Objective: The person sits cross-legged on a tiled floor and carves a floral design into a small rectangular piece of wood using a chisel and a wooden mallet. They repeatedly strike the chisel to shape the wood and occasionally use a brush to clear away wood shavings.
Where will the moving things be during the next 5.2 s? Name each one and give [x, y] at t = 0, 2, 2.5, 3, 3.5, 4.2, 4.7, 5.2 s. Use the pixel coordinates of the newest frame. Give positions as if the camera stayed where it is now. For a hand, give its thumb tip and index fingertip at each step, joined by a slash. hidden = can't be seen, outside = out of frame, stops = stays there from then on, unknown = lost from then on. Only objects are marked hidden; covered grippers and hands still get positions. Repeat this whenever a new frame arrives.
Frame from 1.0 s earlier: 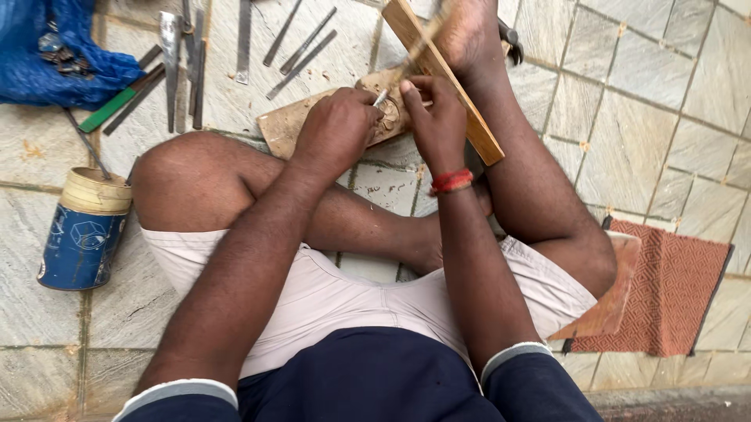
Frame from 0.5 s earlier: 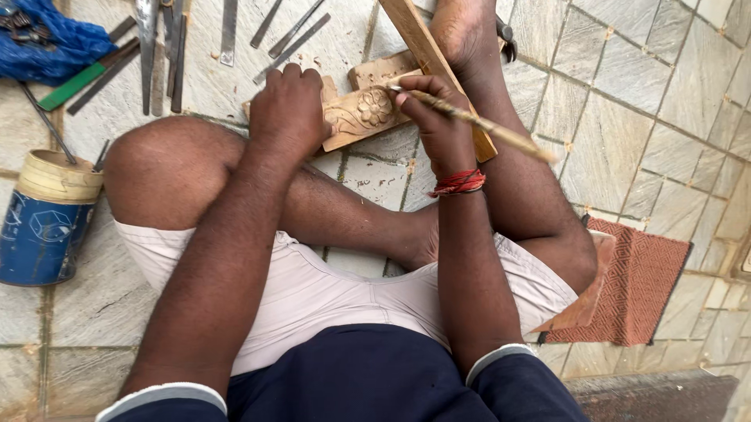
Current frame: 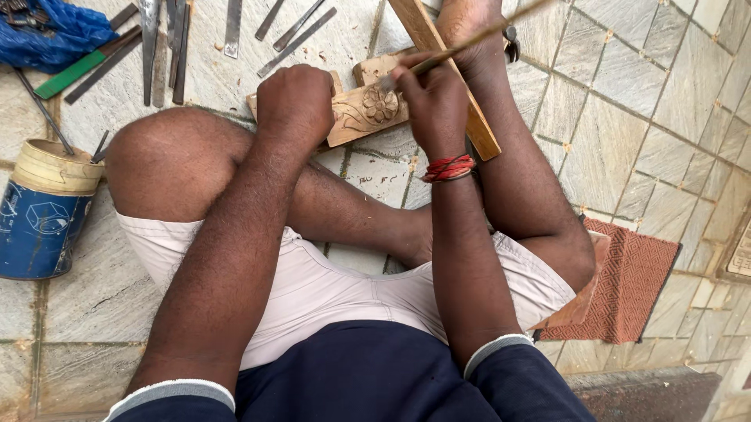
thin long-handled paintbrush: [467, 43] [529, 49] [542, 56] stops
wide paintbrush with white handle: hidden hidden outside [500, 92] [419, 119] [454, 103] [406, 126] outside
right hand: [395, 65]/[395, 61] [520, 101]/[522, 100] [470, 55]/[490, 8] [435, 92]/[450, 87] [388, 115]/[400, 113] [404, 98]/[410, 91] [362, 128]/[377, 119] [483, 21]/[462, 12]

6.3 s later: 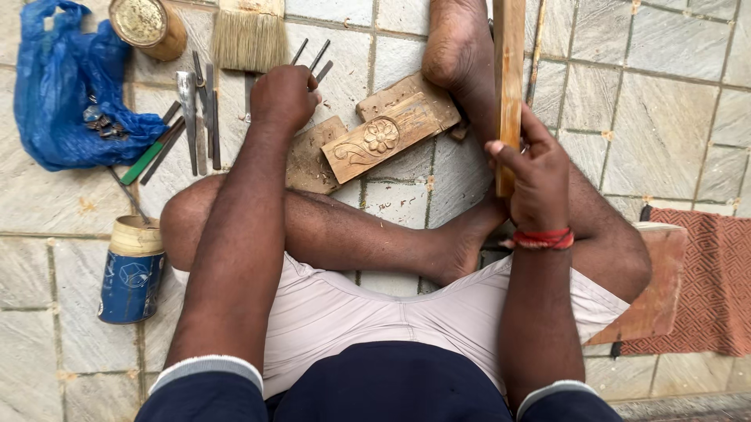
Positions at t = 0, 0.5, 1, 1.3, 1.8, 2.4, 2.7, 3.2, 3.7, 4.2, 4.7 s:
flat wooden mallet stick: [509, 84] [496, 108] [436, 124] [436, 124] [443, 119] [353, 111] [326, 145] [271, 152] [280, 124] [380, 105] [424, 116]
thin dark metal chisel: [315, 63] [315, 63] [315, 63] [310, 71] [371, 143] [358, 153] [352, 155] [362, 152] [373, 148] [384, 144] [364, 125]
left hand: [317, 98]/[313, 93] [262, 76]/[260, 70] [288, 90]/[283, 90] [287, 85]/[277, 75] [351, 130]/[338, 122] [347, 135]/[339, 138] [349, 132]/[340, 131] [348, 132]/[341, 132] [356, 132]/[345, 128] [370, 129]/[365, 122] [348, 120]/[336, 104]
right hand: [489, 146]/[512, 101] [477, 175]/[495, 130] [441, 184]/[455, 146] [439, 179]/[443, 166] [444, 171]/[445, 164] [434, 172]/[443, 135] [395, 147]/[351, 123] [374, 151]/[331, 138] [391, 142]/[349, 120] [432, 135]/[422, 108] [445, 140]/[443, 112]

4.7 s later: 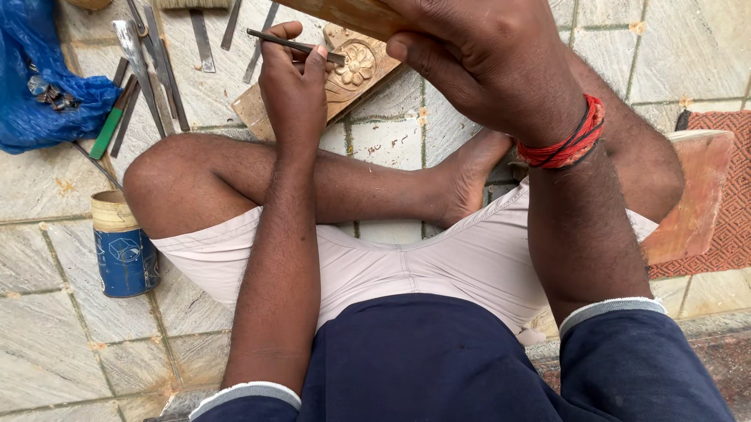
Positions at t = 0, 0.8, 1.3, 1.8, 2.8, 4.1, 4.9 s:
flat wooden mallet stick: [346, 14] [338, 12] hidden hidden [482, 28] hidden [511, 44]
thin dark metal chisel: [296, 46] [315, 32] [321, 37] [324, 38] [346, 40] [346, 37] [354, 28]
left hand: [317, 50]/[300, 32] [332, 41]/[317, 29] [330, 37]/[319, 26] [342, 53]/[332, 41] [347, 35]/[338, 38] [349, 40]/[339, 31] [352, 30]/[358, 18]
right hand: [406, 52]/[396, 12] [363, 23]/[363, 10] unknown

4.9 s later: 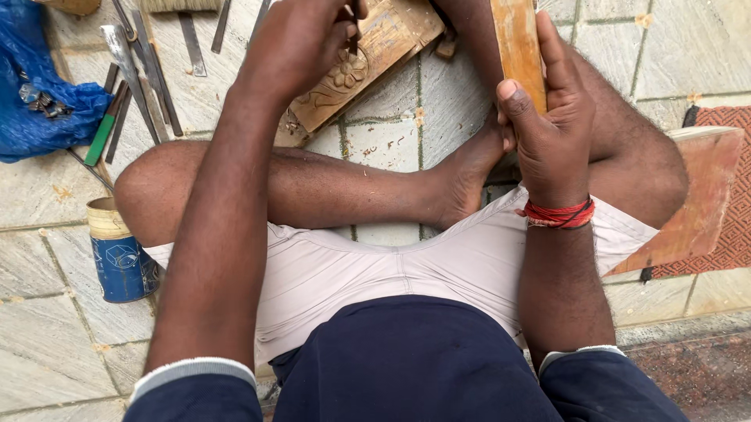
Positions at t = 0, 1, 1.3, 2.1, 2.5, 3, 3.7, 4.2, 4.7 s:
flat wooden mallet stick: [518, 41] [535, 43] [525, 44] [490, 56] [213, 157] [233, 127] [229, 157] [217, 120] [398, 76]
thin dark metal chisel: [353, 21] [369, 27] [370, 26] [290, 84] [296, 95] [316, 101] [324, 100] [324, 93] [345, 109]
left hand: [351, 24]/[357, 11] [364, 25]/[373, 21] [360, 28]/[371, 21] [303, 65]/[298, 66] [303, 81]/[299, 61] [322, 86]/[326, 72] [331, 86]/[340, 75] [331, 81]/[336, 66] [350, 68]/[348, 51]
right hand: [506, 86]/[545, 25] [497, 70]/[542, 15] [484, 79]/[531, 19] [476, 103]/[520, 54] [358, 229]/[336, 195] [369, 211]/[341, 183] [360, 207]/[329, 194] [363, 198]/[333, 183] [423, 178]/[449, 127]

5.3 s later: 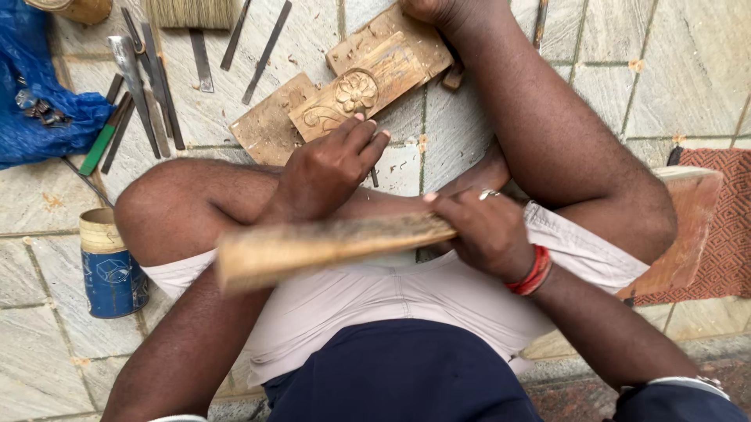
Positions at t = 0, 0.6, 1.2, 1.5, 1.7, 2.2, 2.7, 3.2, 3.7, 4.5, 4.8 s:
flat wooden mallet stick: [343, 243] [313, 171] [307, 164] [308, 167] [322, 156] [529, 51] [555, 51] [544, 67] [570, 102] [598, 54] [583, 47]
thin dark metal chisel: [368, 155] hidden hidden hidden hidden hidden [402, 104] [416, 107] [419, 108] [425, 95] [427, 89]
left hand: [361, 148]/[380, 133] [366, 158]/[379, 124] [380, 171]/[386, 119] [375, 171]/[381, 118] [370, 160]/[378, 119] [407, 110]/[428, 80] [452, 115]/[444, 123] [450, 107]/[444, 119] [446, 101]/[441, 117] [402, 82]/[410, 81] [459, 72]/[455, 85]
right hand: [427, 227]/[435, 196] [403, 211]/[406, 176] [397, 218]/[396, 191] [396, 220]/[395, 193] [398, 214]/[398, 188] [474, 163]/[470, 144] [489, 166]/[500, 139] [481, 175]/[489, 155] [474, 186]/[484, 165] [491, 167]/[495, 148] [507, 163]/[507, 136]

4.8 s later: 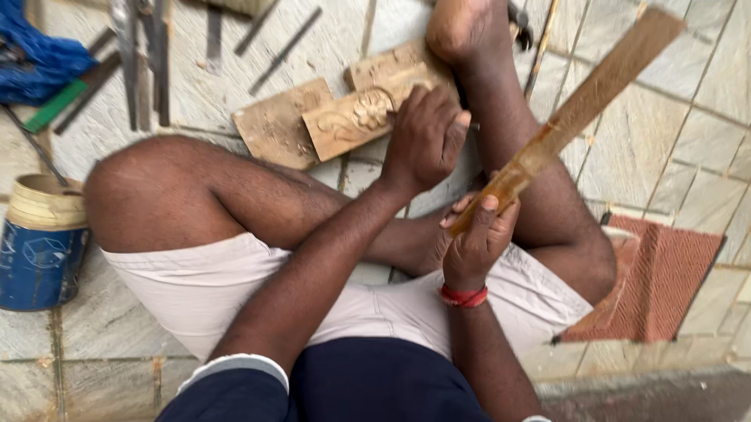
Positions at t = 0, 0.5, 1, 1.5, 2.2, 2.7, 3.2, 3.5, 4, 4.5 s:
flat wooden mallet stick: [569, 120] [585, 108] [494, 95] [546, 114] [562, 100] [585, 102] [525, 91] [541, 91] [545, 119] [525, 125]
thin dark metal chisel: [432, 121] [433, 116] [426, 114] [427, 111] [426, 92] [425, 89] [419, 92] [396, 69] [353, 28] [387, 53]
left hand: [468, 113]/[455, 123] [464, 105]/[456, 113] [459, 101]/[455, 111] [455, 97]/[451, 99] [456, 76]/[449, 85] [449, 70]/[446, 81] [443, 71]/[440, 84] [386, 53]/[397, 48] [369, 36]/[371, 43] [390, 73]/[393, 61]
right hand: [494, 201]/[491, 177] [495, 203]/[543, 177] [479, 191]/[527, 156] [488, 182]/[531, 148] [512, 184]/[559, 156] [507, 174]/[546, 140] [500, 164]/[539, 126] [513, 174]/[554, 135] [516, 184]/[558, 148] [502, 191]/[540, 152]

